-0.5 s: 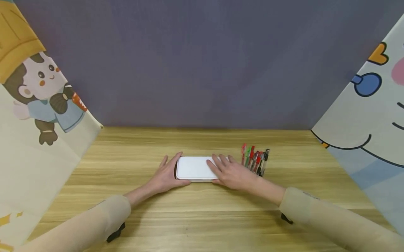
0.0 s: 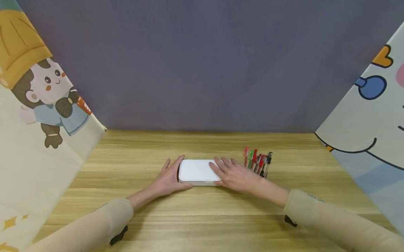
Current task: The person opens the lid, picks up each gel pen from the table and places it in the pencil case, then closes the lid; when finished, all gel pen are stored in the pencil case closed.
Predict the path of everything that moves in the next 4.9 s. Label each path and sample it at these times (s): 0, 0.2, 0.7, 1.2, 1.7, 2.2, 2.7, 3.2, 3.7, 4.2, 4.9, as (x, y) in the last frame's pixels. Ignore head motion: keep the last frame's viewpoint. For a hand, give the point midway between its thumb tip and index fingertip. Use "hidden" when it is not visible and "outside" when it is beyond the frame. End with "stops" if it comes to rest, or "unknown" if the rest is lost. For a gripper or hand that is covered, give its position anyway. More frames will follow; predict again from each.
white pencil case: (208, 172) (207, 171) (207, 171) (209, 168) (209, 162) stops
right hand: (214, 175) (214, 175) (215, 171) (217, 153) (221, 143) (215, 140) (215, 137) (217, 138) (228, 134) (256, 149) (269, 168)

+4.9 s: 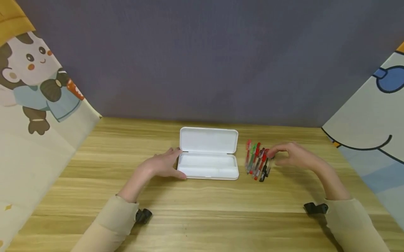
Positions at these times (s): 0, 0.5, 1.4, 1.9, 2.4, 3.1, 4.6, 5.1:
black gel pen: (270, 164) (271, 163) (272, 165) (275, 164) (274, 159) (229, 145) (212, 155) (211, 158)
right hand: (273, 161) (273, 166) (273, 167) (275, 169) (272, 163) (231, 148) (213, 155) (235, 151)

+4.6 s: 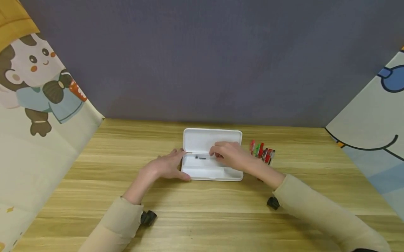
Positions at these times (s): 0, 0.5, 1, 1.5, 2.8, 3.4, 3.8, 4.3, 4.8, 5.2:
black gel pen: (270, 160) (270, 160) (270, 160) (264, 174) (269, 163) (246, 157) (223, 153) (216, 160) (215, 164) (215, 164)
right hand: (215, 158) (238, 155) (265, 166) (269, 170) (270, 166) (246, 158) (223, 154) (214, 160) (215, 165) (219, 162)

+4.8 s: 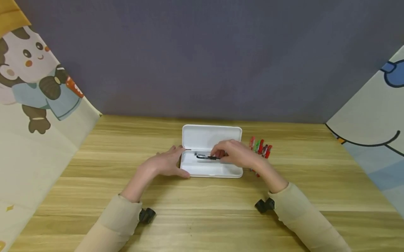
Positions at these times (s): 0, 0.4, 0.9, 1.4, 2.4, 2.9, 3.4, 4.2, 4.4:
red gel pen: (266, 155) (266, 155) (266, 155) (266, 155) (269, 161) (272, 161) (269, 160) (238, 145) (225, 145)
right hand: (217, 159) (220, 156) (246, 147) (265, 158) (270, 164) (272, 166) (269, 164) (236, 146) (224, 146)

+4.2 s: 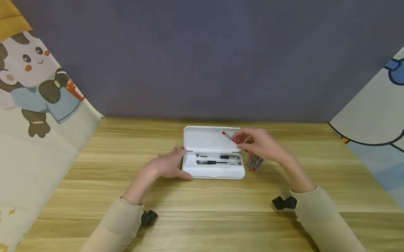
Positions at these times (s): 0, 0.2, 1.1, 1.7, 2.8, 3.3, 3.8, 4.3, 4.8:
red gel pen: (239, 143) (226, 143) (218, 155) (215, 163) stops
right hand: (238, 144) (225, 145) (216, 157) (216, 161) (261, 162) (262, 165) (266, 168) (267, 171) (264, 164)

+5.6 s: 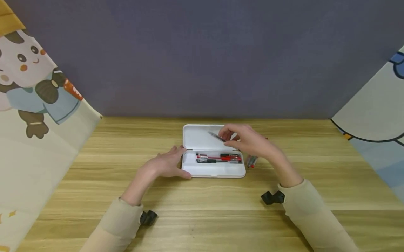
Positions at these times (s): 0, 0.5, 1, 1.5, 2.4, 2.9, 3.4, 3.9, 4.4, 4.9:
slim dark gel pen: (222, 139) (217, 148) (217, 156) stops
red gel pen: (254, 162) (254, 162) (254, 162) (254, 162) (256, 160) (259, 162) (260, 163) (260, 155) (254, 139) (223, 143)
right hand: (224, 142) (217, 150) (217, 157) (229, 151) (260, 157) (262, 160) (264, 163) (263, 156) (250, 140) (219, 144)

